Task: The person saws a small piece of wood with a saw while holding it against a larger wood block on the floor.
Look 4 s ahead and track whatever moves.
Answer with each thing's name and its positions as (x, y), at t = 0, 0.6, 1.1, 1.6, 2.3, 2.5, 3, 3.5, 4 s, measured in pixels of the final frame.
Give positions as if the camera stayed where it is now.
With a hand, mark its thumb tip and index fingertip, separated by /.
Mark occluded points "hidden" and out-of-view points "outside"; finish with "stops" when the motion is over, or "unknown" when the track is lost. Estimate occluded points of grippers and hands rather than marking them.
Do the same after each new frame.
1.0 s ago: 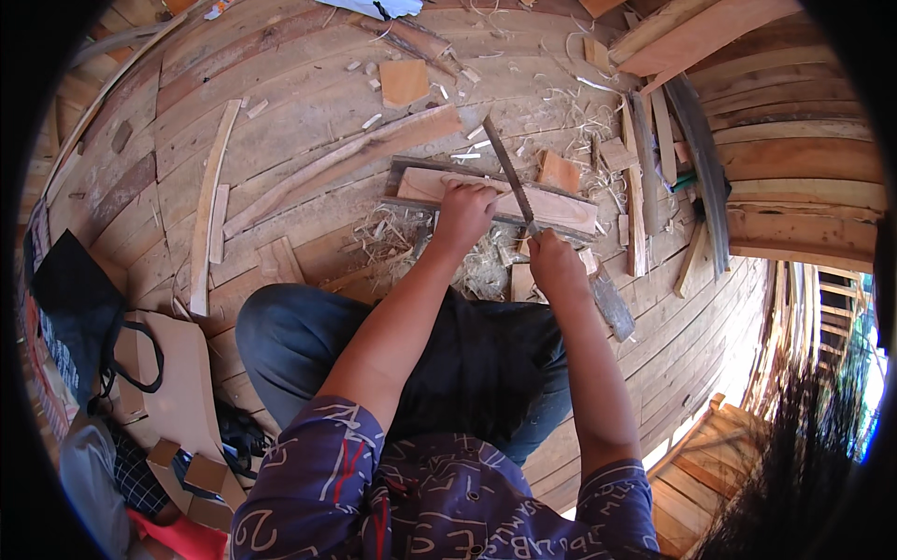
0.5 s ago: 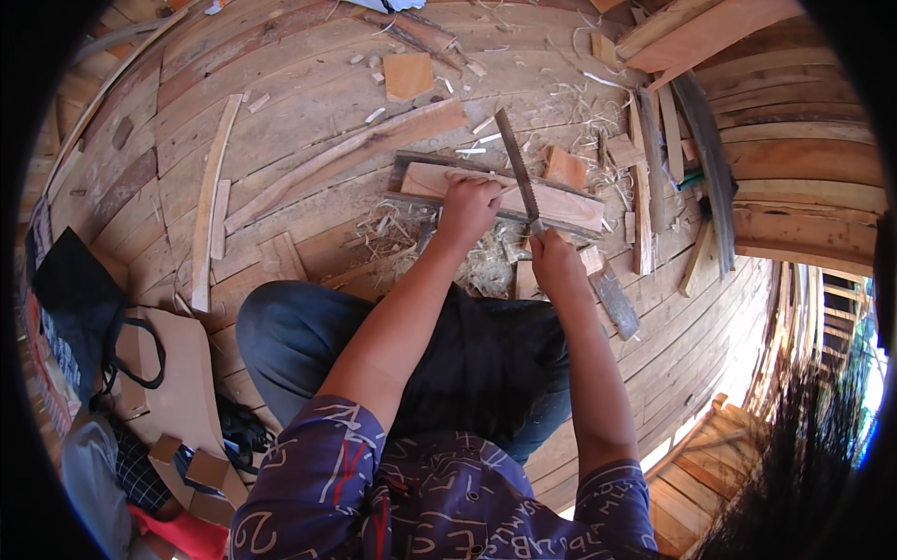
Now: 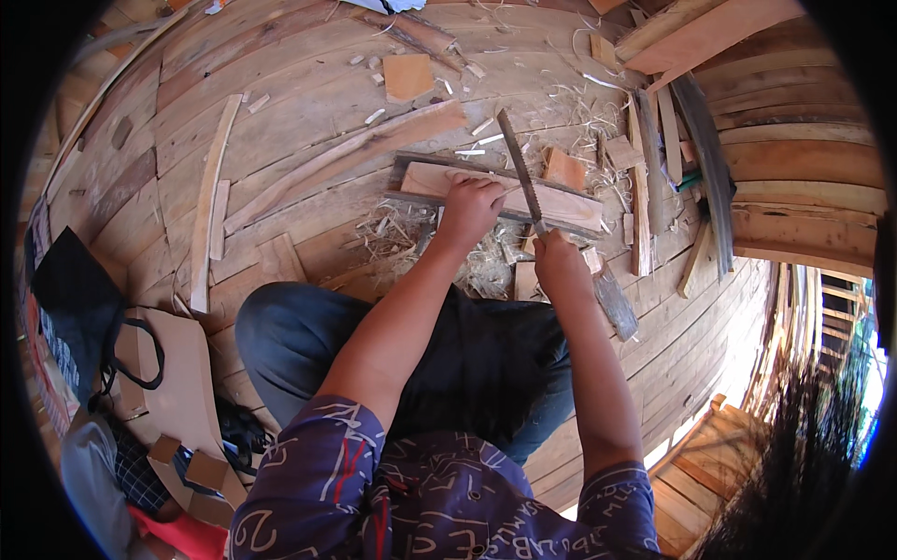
hand saw with long wooden handle: (537, 221) (542, 216) (536, 224) (535, 226) (546, 219) (542, 226) (539, 222) (567, 227) (598, 275)
small thin wood piece: (507, 190) (509, 185) (510, 193) (509, 192) (512, 187) (512, 193) (505, 182) (506, 212) (521, 219)
left hand: (503, 197)/(501, 194) (506, 192)/(508, 184) (502, 203)/(501, 197) (499, 202)/(498, 197) (507, 196)/(505, 187) (502, 201)/(499, 193) (503, 212)/(492, 179) (508, 222)/(503, 196) (525, 232)/(519, 223)
right hand: (537, 241)/(551, 245) (542, 232)/(557, 241) (536, 247)/(549, 242) (547, 289)/(559, 269) (562, 277)/(572, 277) (557, 282)/(568, 280) (554, 277)/(566, 278) (578, 284)/(588, 290) (573, 329)/(577, 336)

